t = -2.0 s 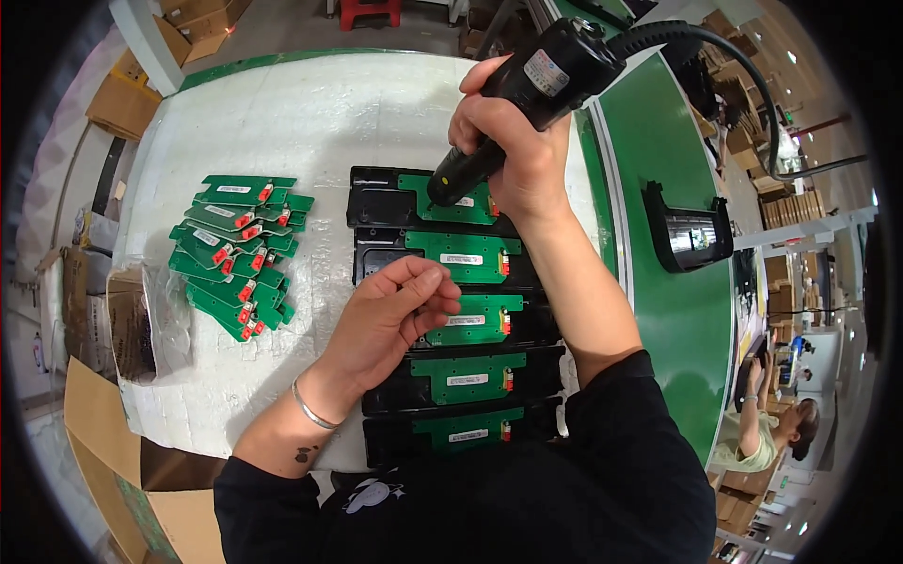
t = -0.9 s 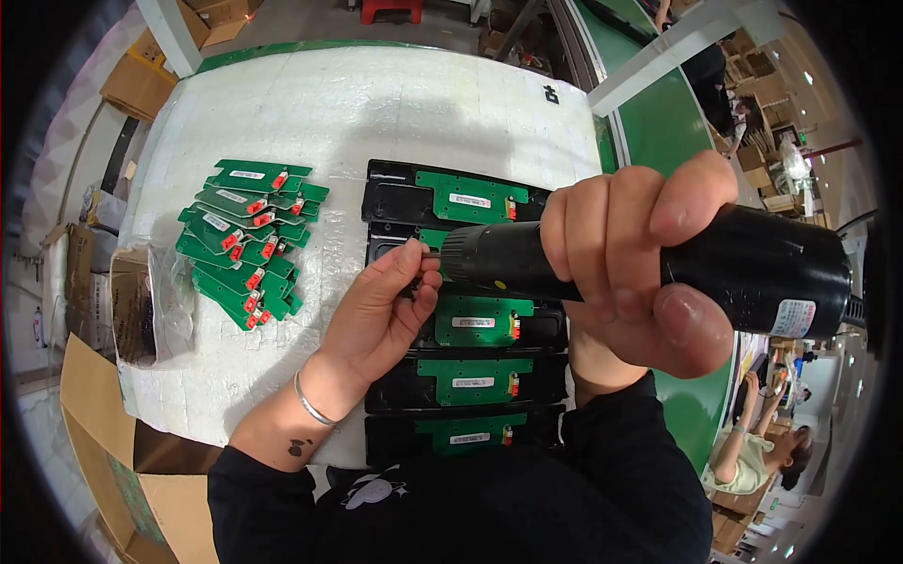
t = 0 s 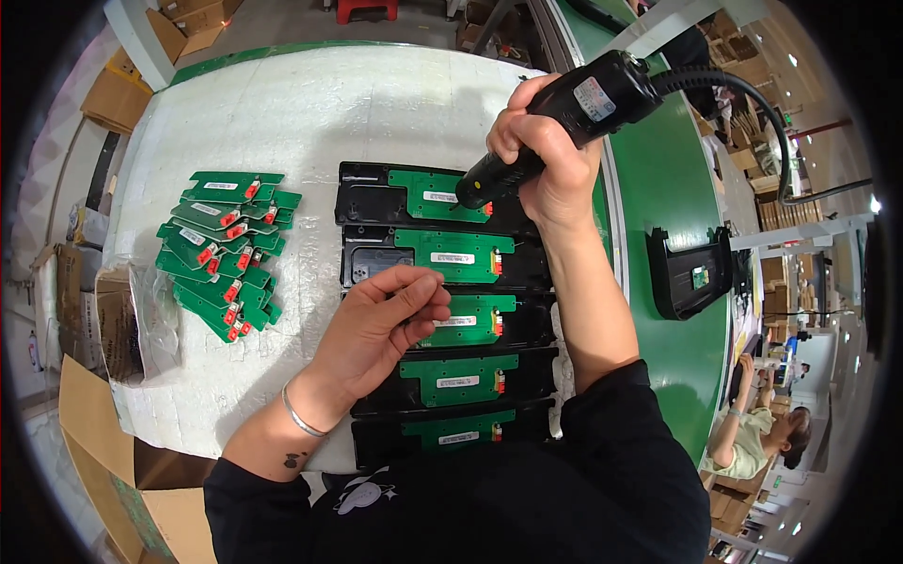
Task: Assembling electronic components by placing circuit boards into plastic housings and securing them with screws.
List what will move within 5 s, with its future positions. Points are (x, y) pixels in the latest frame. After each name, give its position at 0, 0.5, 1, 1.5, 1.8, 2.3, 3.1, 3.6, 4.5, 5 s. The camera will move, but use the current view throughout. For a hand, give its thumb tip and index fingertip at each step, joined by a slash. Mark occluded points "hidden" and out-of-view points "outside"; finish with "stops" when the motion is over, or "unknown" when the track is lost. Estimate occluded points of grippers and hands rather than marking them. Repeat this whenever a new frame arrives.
black electric screwdriver: (559, 127) (586, 151) (648, 295) (635, 243) (631, 278) (631, 298) (582, 120) (560, 104) (606, 251) (579, 109)
left hand: (418, 280)/(435, 281) (401, 266)/(418, 264) (406, 261)/(452, 271) (400, 257)/(433, 253) (396, 259)/(418, 257) (400, 264)/(421, 259) (415, 276)/(443, 272) (416, 280)/(431, 270) (407, 249)/(453, 262) (413, 278)/(437, 291)
right hand: (525, 120)/(519, 102) (536, 138)/(535, 106) (659, 346)/(675, 248) (687, 243)/(678, 173) (689, 312)/(697, 213) (701, 345)/(722, 249) (559, 94)/(562, 86) (527, 89)/(523, 85) (637, 271)/(630, 188) (554, 83)/(554, 74)

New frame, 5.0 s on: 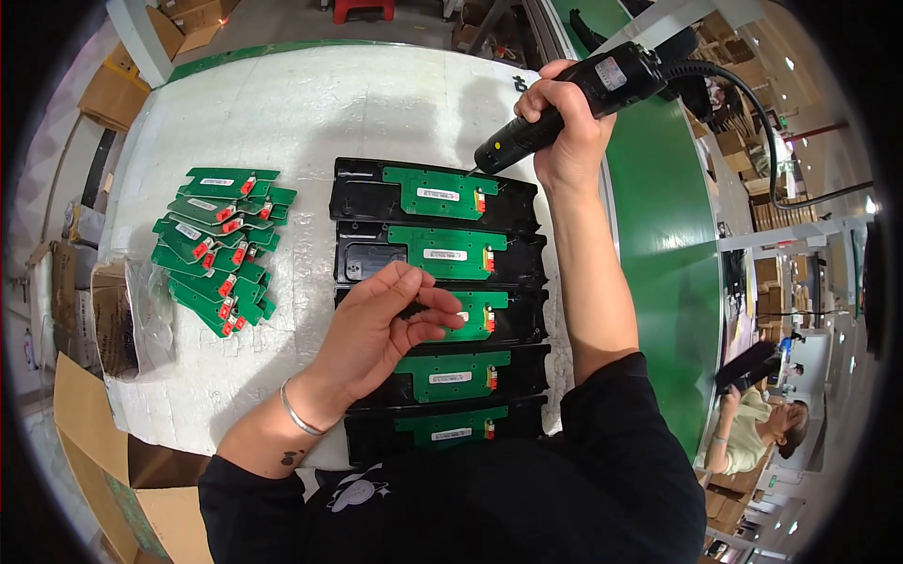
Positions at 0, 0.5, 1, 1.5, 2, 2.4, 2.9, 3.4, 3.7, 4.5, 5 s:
black electric screwdriver: (571, 107) (524, 82) (556, 95) (626, 303) (624, 300) (585, 144) (572, 136) (658, 262) (648, 331) (606, 135) (583, 112)
handful of small black screws: (411, 309) hidden hidden hidden hidden hidden hidden hidden hidden (427, 330) (420, 329)
left hand: (406, 273)/(430, 286) (399, 273)/(413, 273) (438, 262)/(451, 254) (409, 269)/(425, 275) (389, 267)/(422, 275) (430, 286)/(458, 280) (409, 273)/(431, 281) (414, 270)/(424, 272) (411, 280)/(423, 286) (432, 292)/(451, 305) (431, 298)/(444, 294)
right hand: (547, 81)/(547, 73) (497, 55)/(497, 55) (537, 66)/(534, 59) (682, 363)/(702, 270) (697, 356)/(715, 267) (561, 117)/(567, 106) (546, 118)/(543, 111) (709, 281)/(706, 217) (692, 385)/(716, 315) (593, 105)/(593, 98) (565, 90)/(563, 87)

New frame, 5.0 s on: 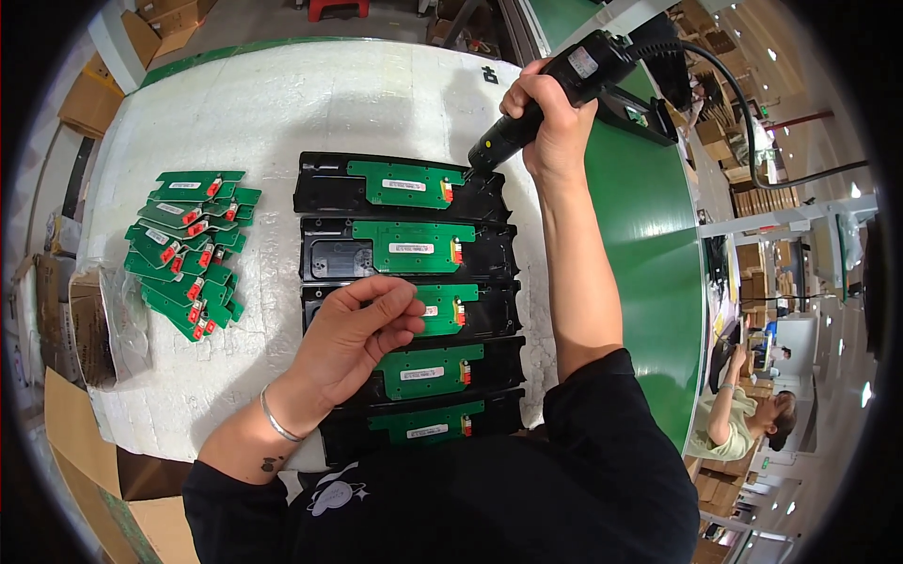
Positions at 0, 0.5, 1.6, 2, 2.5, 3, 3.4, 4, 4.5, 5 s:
black electric screwdriver: (550, 99) (641, 257) (565, 188) (554, 183) (625, 297) (592, 306) (568, 218) (540, 146) (616, 353) (602, 320)
handful of small black screws: (388, 326) (380, 325) (409, 330) (386, 310) (400, 319) (415, 329) (411, 336) hidden hidden (409, 335)
left hand: (397, 294)/(410, 289) (384, 283)/(399, 282) (407, 294)/(430, 310) (415, 298)/(427, 296) (395, 289)/(412, 284) (404, 282)/(439, 288) (414, 300)/(440, 303) (409, 298)/(422, 292) (394, 287)/(411, 295) (400, 285)/(442, 302)
right hand: (530, 77)/(529, 74) (687, 274)/(679, 208) (538, 172)/(538, 148) (518, 175)/(522, 154) (668, 313)/(672, 258) (619, 319)/(625, 257) unknown

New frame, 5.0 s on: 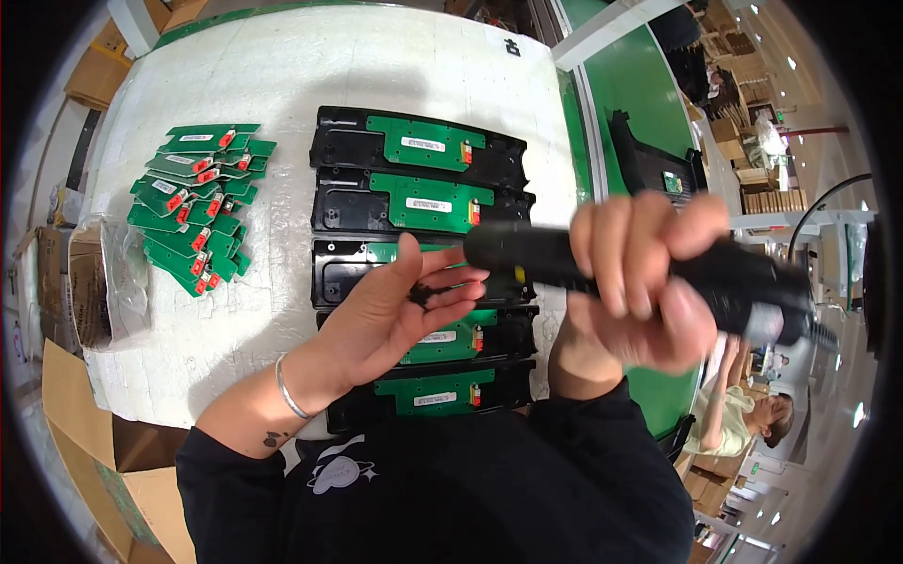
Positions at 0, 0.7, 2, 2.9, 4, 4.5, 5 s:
black electric screwdriver: (641, 272) (597, 184) (670, 320) (659, 330) (616, 154) (611, 141) (651, 309)
left hand: (416, 241)/(457, 263) (427, 259)/(459, 262) (432, 263)/(447, 263) (421, 268)/(445, 275) (448, 290)/(463, 284) (438, 274)/(455, 268) (416, 255)/(438, 257)
right hand: (680, 290)/(686, 230) (563, 170)/(568, 145) (711, 365)/(731, 313) (708, 387)/(732, 332) (594, 129)/(596, 117) (583, 124)/(582, 111) (700, 365)/(726, 300)

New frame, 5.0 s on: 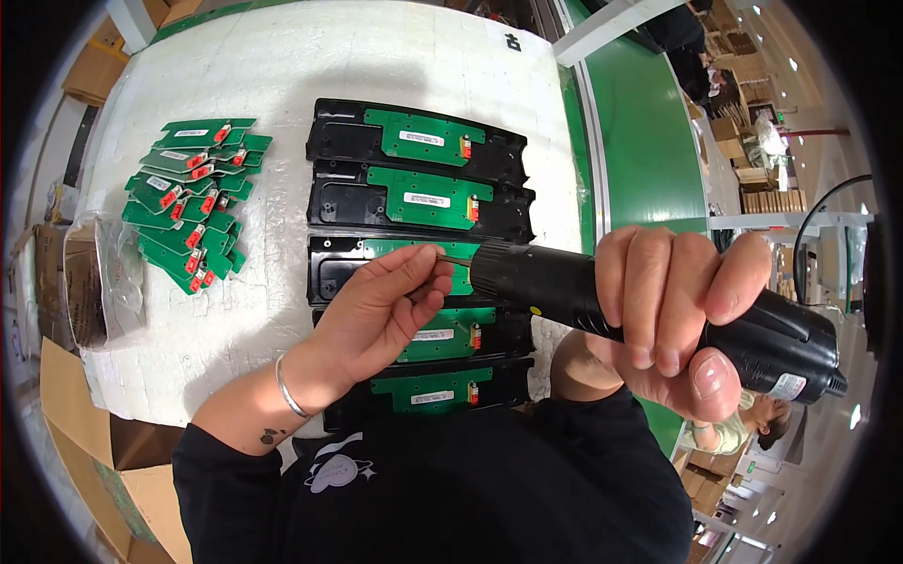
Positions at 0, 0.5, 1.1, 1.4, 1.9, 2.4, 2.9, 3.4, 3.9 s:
black electric screwdriver: (655, 310) (586, 178) (568, 165) (635, 255) (614, 273) (545, 159) (522, 148) (593, 286) (575, 207)
handful of small black screws: (431, 296) (439, 301) (406, 281) (409, 290) (404, 278) hidden hidden hidden (386, 292)
left hand: (415, 250)/(438, 252) (441, 269)/(469, 269) (447, 265)/(464, 262) (417, 244)/(433, 253) (400, 222)/(441, 237) (411, 284)/(436, 276) (372, 245)/(393, 235) (362, 240)/(384, 245) (380, 256)/(416, 248)
right hand: (702, 369)/(731, 303) (560, 166)/(552, 128) (507, 159)/(515, 131) (671, 275)/(682, 207) (656, 301)/(668, 227) (484, 157)/(491, 119) (452, 156)/(466, 122) (659, 372)/(703, 262) (589, 197)/(587, 124)

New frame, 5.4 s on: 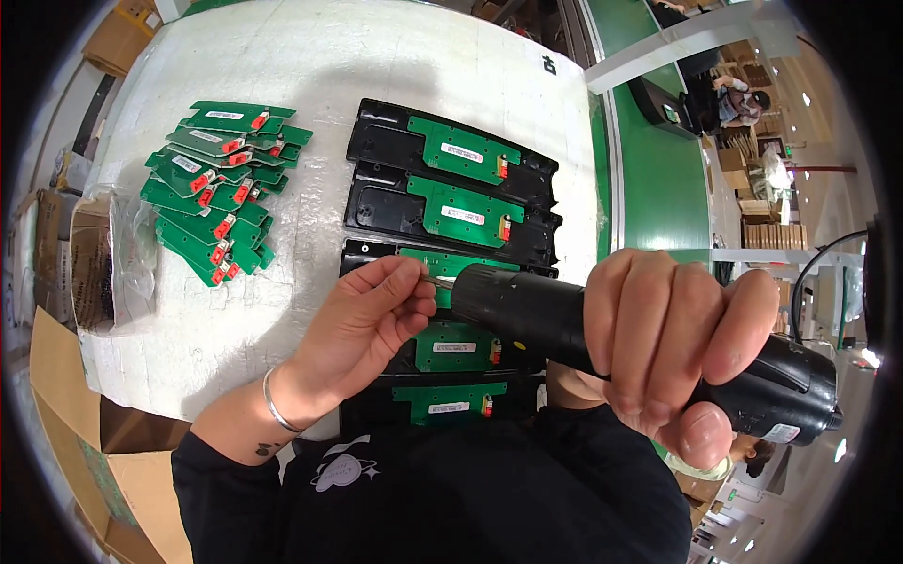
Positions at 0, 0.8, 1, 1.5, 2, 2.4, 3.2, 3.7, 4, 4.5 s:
black electric screwdriver: (649, 345) (594, 133) (584, 125) (574, 113) (567, 107) (656, 211) (561, 115) (529, 95) (521, 87) (680, 358)
handful of small black screws: hidden (420, 307) (417, 305) (399, 300) hidden hidden (438, 304) (396, 295) (384, 286) hidden
left hand: (398, 265)/(420, 269) (414, 282)/(448, 278) (416, 273)/(451, 266) (432, 290)/(450, 298) (422, 276)/(442, 268) (408, 261)/(425, 256) (426, 281)/(458, 271) (428, 288)/(438, 297) (420, 273)/(433, 269) (402, 258)/(422, 263)
right hand: (691, 432)/(727, 359) (570, 107)/(564, 88) (560, 103)/(554, 85) (542, 94)/(535, 75) (532, 86)/(528, 83) (672, 196)/(668, 145) (517, 96)/(515, 68) (477, 89)/(473, 71) (468, 86)/(465, 75) (726, 407)/(763, 329)

